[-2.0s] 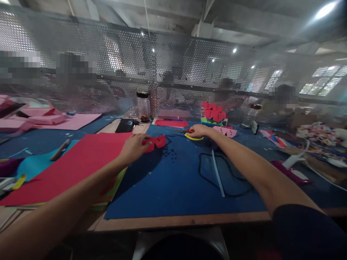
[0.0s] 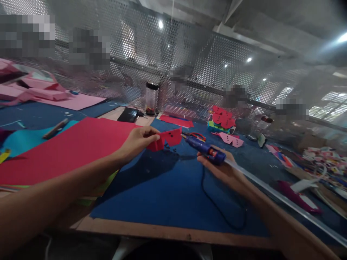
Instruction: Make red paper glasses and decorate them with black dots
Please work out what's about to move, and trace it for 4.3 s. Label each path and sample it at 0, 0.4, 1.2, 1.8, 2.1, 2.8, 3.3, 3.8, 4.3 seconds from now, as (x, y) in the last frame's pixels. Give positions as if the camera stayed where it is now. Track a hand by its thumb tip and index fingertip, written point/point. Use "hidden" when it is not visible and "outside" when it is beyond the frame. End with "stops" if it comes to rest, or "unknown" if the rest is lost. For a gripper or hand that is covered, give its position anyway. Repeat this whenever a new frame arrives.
red paper glasses: (164, 139) (167, 143) (168, 145) (169, 146) (169, 145) (168, 146) (168, 146) (167, 144) (158, 130)
blue hot glue gun: (207, 150) (201, 159) (198, 162) (195, 162) (195, 162) (196, 161) (196, 162) (200, 159) (201, 155)
left hand: (161, 137)/(161, 136) (163, 139)/(163, 139) (165, 142)/(164, 142) (166, 142)/(165, 142) (166, 142)/(165, 143) (166, 142)/(165, 143) (166, 142)/(165, 143) (163, 141)/(164, 141) (155, 130)/(154, 129)
right hand: (201, 158)/(201, 155) (197, 166)/(200, 166) (195, 169)/(197, 165) (196, 168)/(199, 166) (197, 169)/(199, 167) (198, 170)/(200, 168) (198, 169)/(200, 169) (195, 166)/(199, 166) (196, 163)/(197, 164)

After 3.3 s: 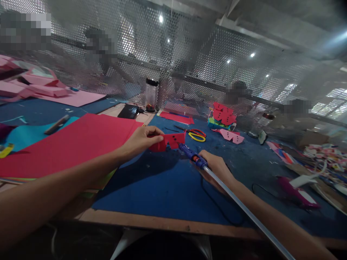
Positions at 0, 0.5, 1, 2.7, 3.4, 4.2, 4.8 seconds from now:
red paper glasses: (168, 142) (166, 139) (157, 125) (159, 131) (167, 139) stops
blue hot glue gun: (194, 156) (198, 153) (199, 150) (201, 150) (197, 153) (196, 154) (195, 155)
left hand: (165, 138)/(164, 139) (163, 137)/(163, 137) (154, 125)/(154, 124) (156, 129)/(157, 128) (164, 136)/(164, 136) stops

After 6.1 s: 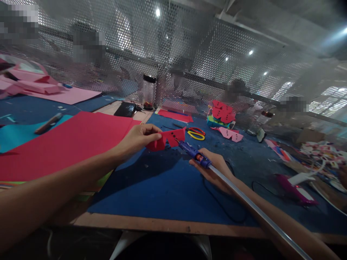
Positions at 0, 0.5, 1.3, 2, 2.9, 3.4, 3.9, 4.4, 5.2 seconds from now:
red paper glasses: (166, 139) (170, 143) (184, 157) (170, 139) (170, 140) (170, 140) (180, 157) (186, 150) (182, 143)
blue hot glue gun: (195, 154) (210, 141) (210, 140) (201, 153) (199, 153) (204, 150) (207, 143) (213, 139) (194, 157)
left hand: (163, 136)/(163, 136) (167, 140)/(166, 140) (183, 151)/(178, 152) (168, 136)/(166, 137) (168, 137)/(166, 137) (169, 137)/(166, 138) (179, 152)/(176, 153) (171, 141)/(170, 141) (168, 138)/(168, 140)
right hand: (192, 162)/(196, 160) (203, 150)/(201, 144) (207, 146)/(204, 142) (197, 161)/(200, 163) (195, 162)/(201, 165) (199, 157)/(201, 158) (202, 151)/(199, 147) (205, 145)/(203, 143) (190, 165)/(196, 167)

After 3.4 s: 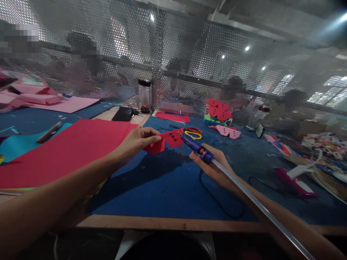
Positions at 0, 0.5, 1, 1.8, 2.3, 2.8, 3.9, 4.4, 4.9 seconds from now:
red paper glasses: (165, 141) (174, 156) (180, 150) (177, 143) (177, 143) (178, 144) (177, 143) (161, 125) (159, 127)
blue hot glue gun: (198, 148) (200, 142) (207, 137) (188, 156) (187, 156) (187, 156) (190, 155) (196, 151) (192, 154)
left hand: (163, 138)/(161, 139) (173, 152)/(171, 153) (165, 142)/(165, 142) (163, 139)/(163, 141) (163, 139)/(163, 141) (163, 140)/(163, 142) (164, 139)/(163, 141) (147, 126)/(146, 127) (146, 127)/(145, 128)
right hand: (192, 156)/(195, 157) (195, 150)/(193, 146) (199, 143)/(198, 142) (184, 164)/(191, 165) (185, 165)/(191, 166) (184, 165)/(190, 166) (185, 164)/(192, 167) (188, 162)/(190, 163) (187, 165)/(193, 169)

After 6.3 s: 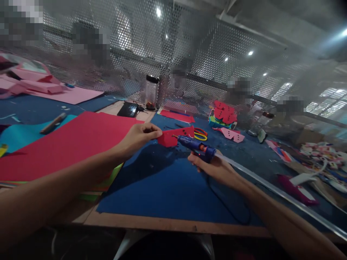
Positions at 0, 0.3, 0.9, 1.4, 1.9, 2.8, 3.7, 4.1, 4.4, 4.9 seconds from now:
blue hot glue gun: (198, 147) (191, 152) (189, 155) (189, 155) (189, 157) stops
right hand: (190, 158)/(191, 159) (184, 163)/(190, 161) (191, 164)/(189, 161) (190, 162)/(186, 158) (193, 164)/(188, 160) (195, 167)/(190, 162) (195, 168)/(190, 164) (193, 167)/(193, 166) stops

